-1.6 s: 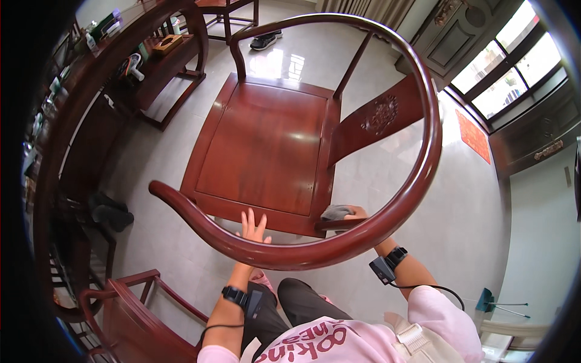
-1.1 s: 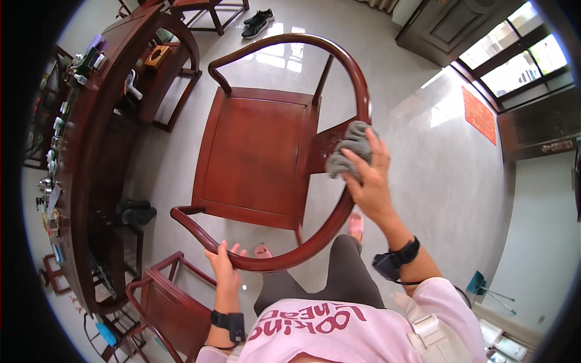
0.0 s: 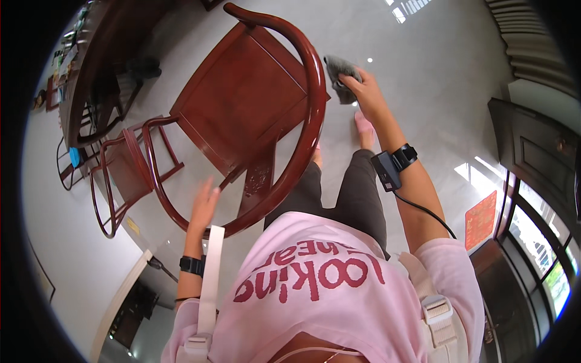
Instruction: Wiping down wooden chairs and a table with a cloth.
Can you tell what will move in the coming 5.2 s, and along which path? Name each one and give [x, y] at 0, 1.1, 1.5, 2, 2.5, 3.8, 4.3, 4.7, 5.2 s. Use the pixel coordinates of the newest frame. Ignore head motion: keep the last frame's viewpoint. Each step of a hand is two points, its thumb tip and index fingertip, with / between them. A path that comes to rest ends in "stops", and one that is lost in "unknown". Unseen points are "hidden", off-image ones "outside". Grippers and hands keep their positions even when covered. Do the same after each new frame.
gray cleaning cloth: [341, 77] [337, 122] [309, 41] [230, 7] [282, 51] [316, 96] [310, 38] [290, 79] [256, 50]
left hand: [217, 191]/[211, 177] [264, 206]/[254, 194] [270, 200]/[263, 190] [333, 151]/[315, 138] [345, 163]/[320, 147] [334, 137]/[306, 137] [330, 149]/[294, 131] [329, 146]/[288, 162] [308, 120]/[294, 122]
right hand: [342, 75]/[335, 67] [331, 109]/[321, 109] [325, 50]/[305, 39] [234, 8]/[226, 5] [288, 63]/[279, 62] [328, 89]/[326, 92] [309, 40]/[303, 39] [302, 81]/[295, 86] [266, 48]/[259, 46]

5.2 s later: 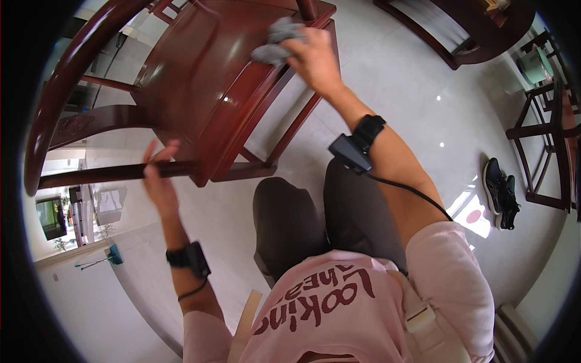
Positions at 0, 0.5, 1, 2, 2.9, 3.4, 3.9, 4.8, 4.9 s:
gray cleaning cloth: [277, 43] [264, 119] [338, 67] [275, 157] [243, 170] [223, 134] [223, 78] [220, 117] [226, 111]
left hand: [151, 162]/[154, 141] [167, 149]/[164, 144] [159, 155]/[161, 153] [159, 154]/[159, 154] [173, 141]/[173, 144] [182, 140]/[183, 149] stops
right hand: [289, 58]/[284, 43] [262, 134]/[264, 115] [337, 72]/[346, 62] [276, 145]/[277, 138] [248, 164]/[240, 156] [228, 158]/[214, 143] [211, 115]/[207, 95] [235, 145]/[221, 126] [240, 141]/[227, 121]

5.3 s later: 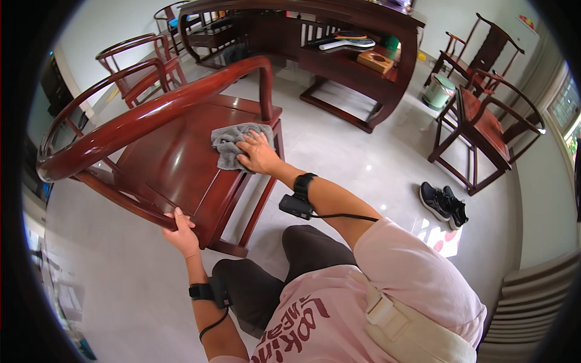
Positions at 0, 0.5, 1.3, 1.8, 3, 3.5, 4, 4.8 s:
gray cleaning cloth: [238, 144] [217, 193] [222, 200] [372, 223] [396, 265] [391, 267] [418, 197] [423, 109]
left hand: [176, 208]/[177, 216] [172, 209]/[178, 216] [164, 216]/[169, 224] [148, 224]/[157, 233] [205, 229]/[200, 230] [284, 181]/[281, 183] [387, 74]/[382, 66] [392, 103]/[389, 99]
right hand: [239, 157]/[238, 143] [227, 221]/[214, 211] [234, 217]/[220, 209] [371, 226]/[369, 224] [394, 272]/[392, 267] [391, 268]/[390, 266] [419, 203]/[421, 194] [425, 113]/[427, 109]

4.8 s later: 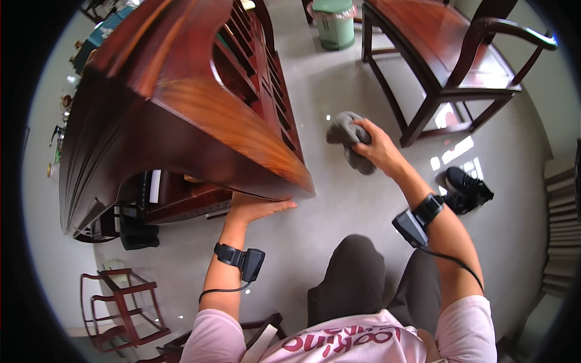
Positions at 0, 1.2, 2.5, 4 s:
gray cleaning cloth: [350, 139] [191, 106] [216, 90] [218, 108]
left hand: [297, 209]/[285, 189] [268, 178]/[265, 163] [215, 109]/[218, 93] [193, 119]/[193, 118]
right hand: [360, 147]/[357, 127] [195, 112]/[203, 112] [260, 124]/[256, 94] unknown

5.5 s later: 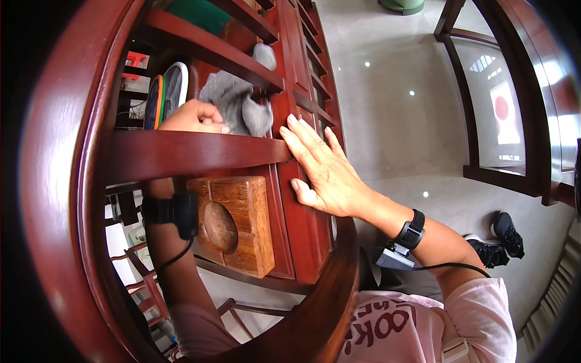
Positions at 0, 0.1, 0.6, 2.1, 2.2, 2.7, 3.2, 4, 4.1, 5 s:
gray cleaning cloth: [236, 100] [227, 102] [208, 108] hidden [576, 158] [545, 120] [570, 127] [550, 281] hidden [500, 9]
left hand: [218, 127]/[213, 122] [207, 139]/[202, 126] [187, 139]/[187, 115] outside outside outside outside outside outside/[432, 349] [526, 45]/[503, 13]

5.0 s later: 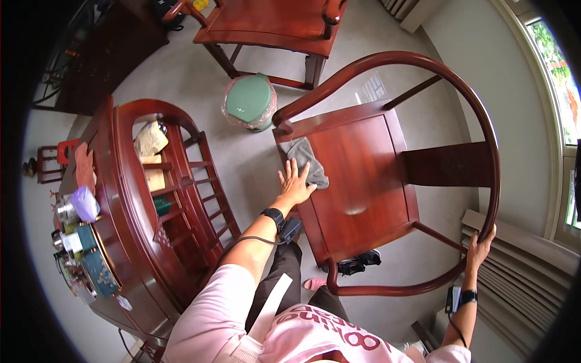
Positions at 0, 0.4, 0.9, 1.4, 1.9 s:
gray cleaning cloth: [304, 162] [320, 129] [390, 135] [302, 153] [328, 210]
left hand: [315, 188]/[306, 163] [329, 143]/[317, 120] [385, 153]/[398, 135] [312, 173]/[299, 153] [326, 220]/[325, 216]
right hand: [479, 234]/[495, 222] [480, 242]/[496, 231] [480, 247]/[494, 236] [481, 245]/[495, 233] [481, 231]/[496, 219]

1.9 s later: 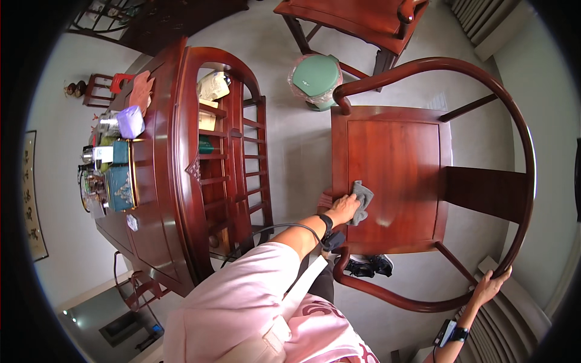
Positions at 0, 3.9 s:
gray cleaning cloth: [360, 201] [165, 179]
left hand: [354, 210]/[355, 206] [171, 171]/[171, 174]
right hand: [494, 272]/[512, 265] outside

